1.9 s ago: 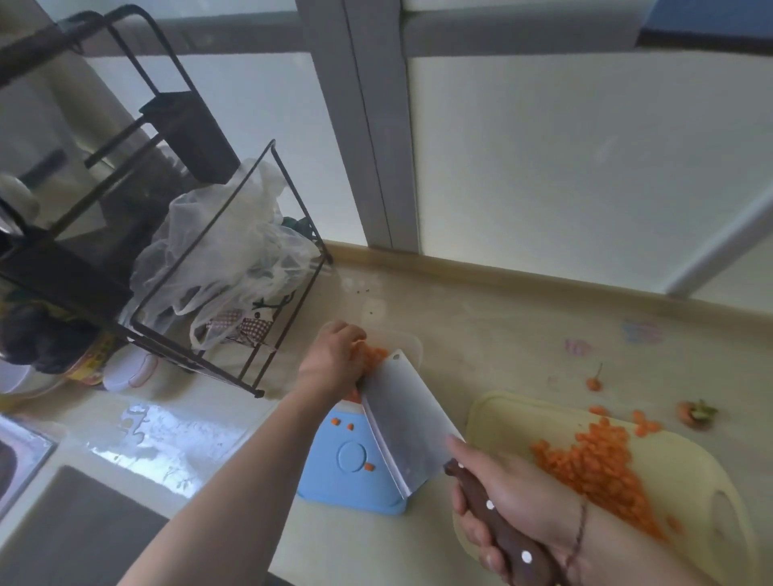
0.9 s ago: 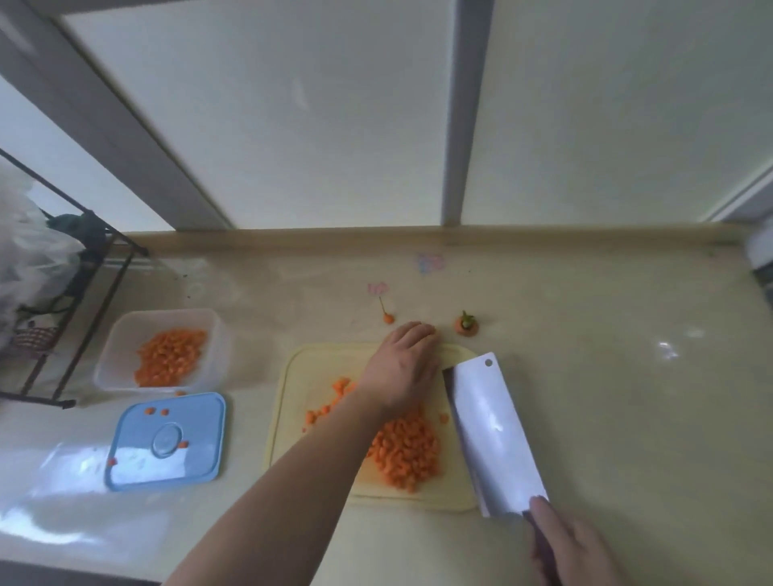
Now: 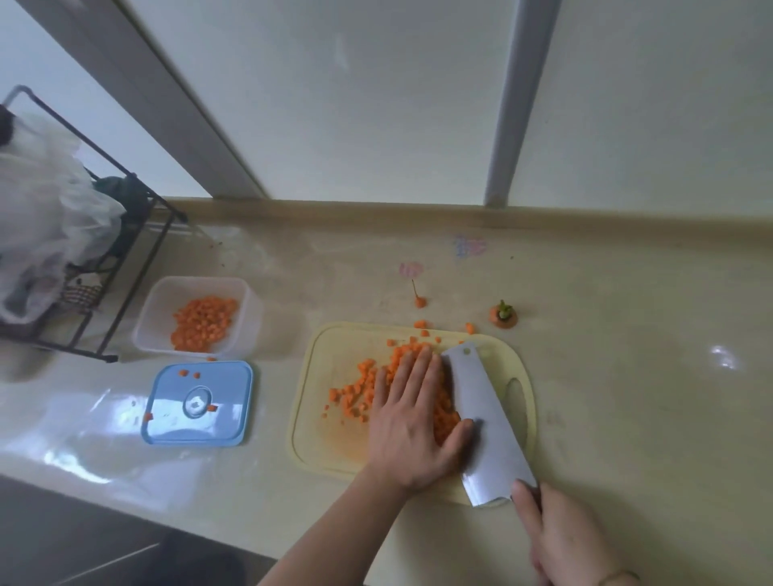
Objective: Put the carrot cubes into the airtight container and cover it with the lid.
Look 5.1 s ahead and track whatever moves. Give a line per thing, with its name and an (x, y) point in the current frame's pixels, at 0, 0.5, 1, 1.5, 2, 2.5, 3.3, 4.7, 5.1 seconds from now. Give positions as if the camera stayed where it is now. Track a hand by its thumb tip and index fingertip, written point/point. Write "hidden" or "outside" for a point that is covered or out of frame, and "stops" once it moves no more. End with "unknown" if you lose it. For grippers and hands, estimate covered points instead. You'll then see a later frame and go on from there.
cleaver with brown handle: (493, 441) (475, 437) (494, 434) (476, 419) (379, 392) (281, 364) (184, 332) (178, 382) (241, 423)
diced carrot cubes: (417, 401) (412, 394) (426, 394) (428, 388) (343, 359) (244, 340) (185, 326) (222, 313) (205, 321)
left hand: (468, 414)/(434, 356) (452, 400)/(431, 353) (475, 393)/(450, 340) (459, 370)/(433, 317) (358, 341)/(330, 295) (248, 320)/(230, 284) (187, 287)/(208, 298) (230, 320)/(228, 289) (208, 293)/(212, 276)
right hand: (512, 476)/(530, 519) (493, 465)/(486, 505) (516, 460)/(508, 507) (499, 440)/(507, 510) (399, 401)/(415, 456) (298, 363)/(316, 404) (201, 331)/(196, 363) (210, 376)/(203, 423) (268, 427)/(294, 486)

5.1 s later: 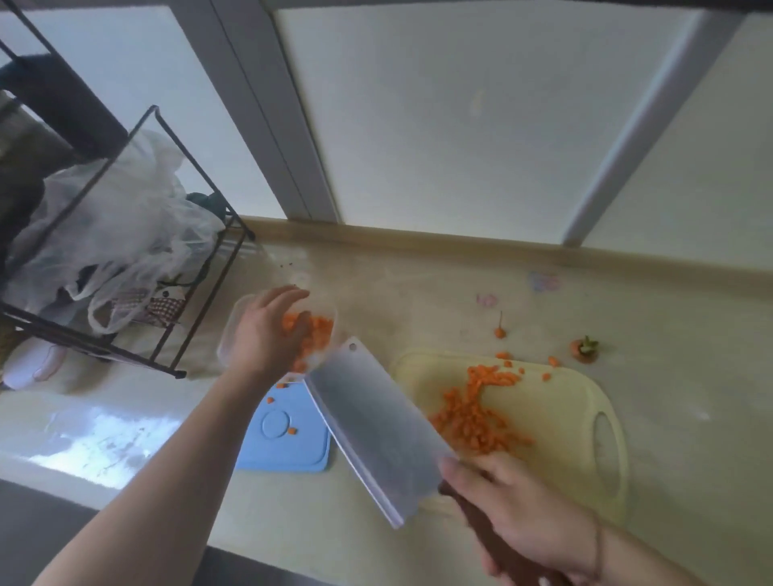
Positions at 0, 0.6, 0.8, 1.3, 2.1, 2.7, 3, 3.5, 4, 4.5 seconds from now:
cleaver with brown handle: (396, 447) (656, 474) (634, 464) (609, 441) (550, 459) (560, 443) (522, 421) (348, 369) (298, 364) (286, 368)
left hand: (302, 314)/(304, 297) (518, 381)/(511, 355) (510, 379)/(512, 359) (495, 408)/(482, 376) (523, 412)/(484, 369) (538, 393)/(487, 348) (495, 361)/(446, 323) (324, 324)/(291, 299) (308, 323)/(292, 310) (301, 342)/(317, 320)
right hand: (433, 452)/(457, 515) (687, 507)/(710, 569) (666, 526)/(672, 557) (648, 486)/(662, 531) (565, 481)/(590, 524) (578, 463)/(611, 506) (539, 432)/(569, 475) (362, 376)/(388, 406) (312, 371)/(328, 400) (300, 364)/(313, 394)

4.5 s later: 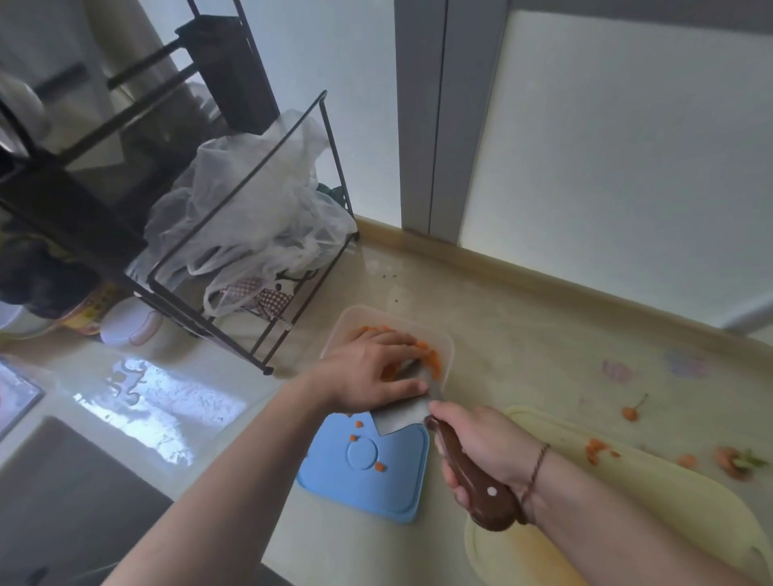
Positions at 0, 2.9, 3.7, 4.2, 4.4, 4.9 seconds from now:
cleaver with brown handle: (413, 412) outside outside outside outside outside
left hand: (425, 381)/(427, 351) outside/(597, 497) (621, 498)/(592, 441) (656, 525)/(625, 470) (655, 582)/(625, 523) outside/(674, 527)
right hand: (427, 410)/(445, 454) outside outside outside outside outside

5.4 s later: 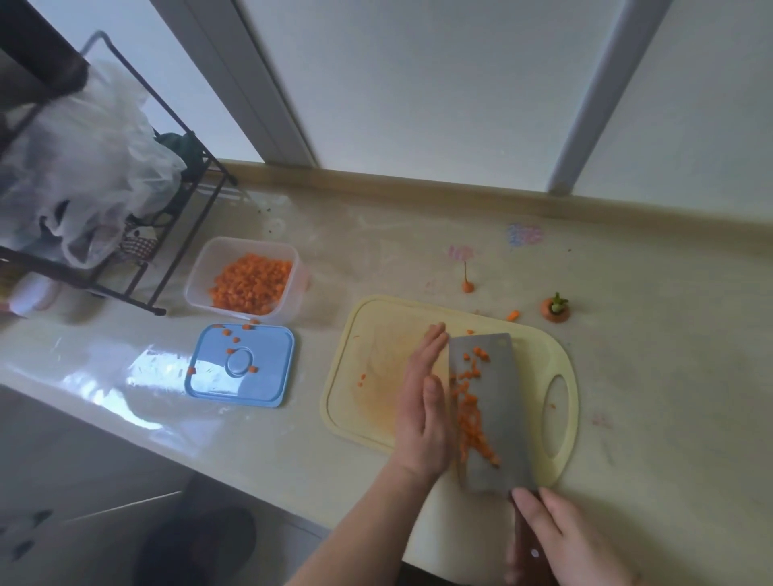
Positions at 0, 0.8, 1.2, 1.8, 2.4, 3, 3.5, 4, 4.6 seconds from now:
cleaver with brown handle: (494, 429) (371, 355) (321, 337) (311, 344) (314, 350) (408, 386) (552, 426) (500, 411) (449, 411)
left hand: (432, 363)/(447, 334) (279, 307)/(272, 270) (272, 330)/(277, 262) (267, 270)/(278, 235) (257, 271)/(255, 231) (227, 346)/(228, 321) (444, 350)/(461, 302) (443, 401)/(463, 378) (397, 402)/(394, 366)
right hand: (516, 493)/(510, 510) (359, 381)/(382, 411) (278, 348)/(294, 377) (268, 343)/(281, 373) (271, 352)/(288, 390) (346, 420)/(367, 456) (560, 498)/(541, 507) (524, 465)/(534, 499) (442, 463)/(461, 503)

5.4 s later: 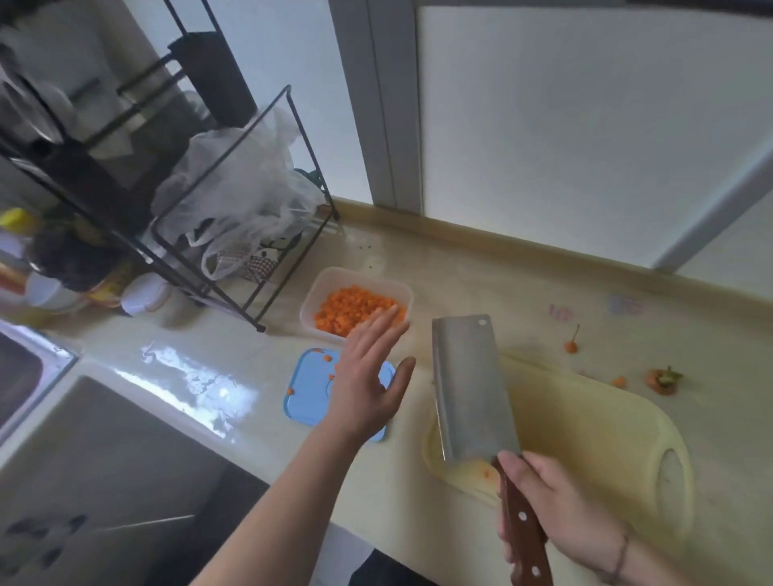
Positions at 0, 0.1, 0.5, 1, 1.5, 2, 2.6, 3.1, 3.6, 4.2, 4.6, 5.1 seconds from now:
cleaver with brown handle: (477, 405) (450, 384) (415, 355) (484, 391) (559, 430) (605, 483) (620, 456) stops
blue plastic lid: (319, 388) (319, 388) (319, 388) (319, 388) (319, 388) (319, 388) (319, 388) (336, 394) (326, 385) (340, 300) (349, 297) (354, 300)
left hand: (409, 354)/(404, 321) (392, 337)/(386, 303) (343, 308)/(336, 287) (277, 374)/(276, 363) (333, 410)/(341, 406) (469, 421)/(477, 412) (325, 405)/(329, 389) (278, 386)/(286, 374) (265, 363)/(274, 352) (275, 275)/(299, 297) (301, 284)/(309, 286) (302, 298)/(306, 281)
right hand: (497, 451)/(509, 490) (467, 424)/(479, 463) (412, 379)/(423, 413) unknown

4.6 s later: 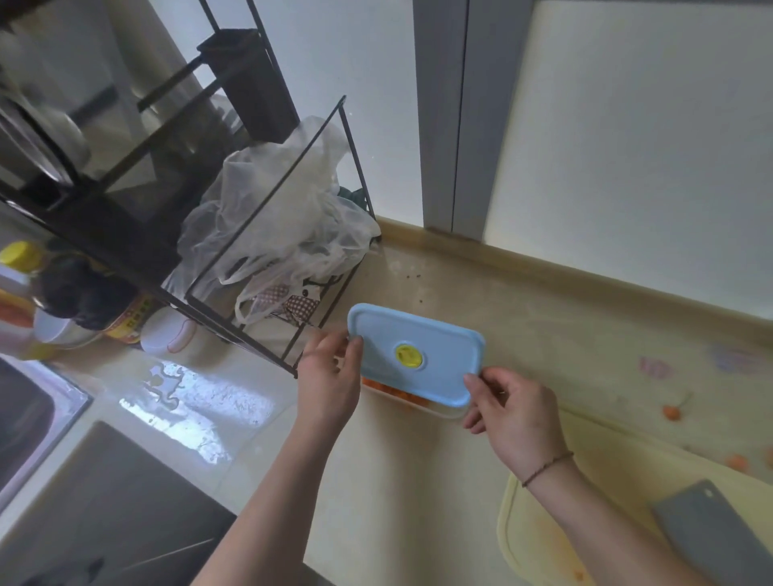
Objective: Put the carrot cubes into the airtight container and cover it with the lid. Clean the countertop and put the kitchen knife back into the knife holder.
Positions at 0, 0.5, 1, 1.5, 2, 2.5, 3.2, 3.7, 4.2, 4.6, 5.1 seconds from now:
blue plastic lid: (412, 354) (415, 355) (415, 360) (417, 359) (413, 361) (415, 361) (415, 362) (415, 359) (463, 277) stops
clear plastic container: (411, 389) (411, 389) (411, 389) (411, 389) (411, 389) (413, 374) (414, 375) (412, 375) (458, 299) (457, 306) (457, 306)
left hand: (353, 337)/(359, 334) (351, 347)/(355, 328) (363, 346)/(357, 327) (393, 328)/(381, 304) (411, 310)/(415, 284) (353, 358)/(362, 331) (395, 333)/(391, 301) (388, 396)/(362, 335) (430, 309)/(409, 260) (411, 412)/(416, 404) (550, 503)/(554, 486)
right hand: (467, 376)/(466, 388) (467, 366)/(467, 363) (472, 362)/(492, 339) (479, 333)/(482, 327) (432, 319)/(444, 313) (452, 407)/(463, 387) (452, 338)/(457, 328) (427, 414)/(461, 356) (479, 321)/(503, 283) (627, 429)/(635, 402) outside

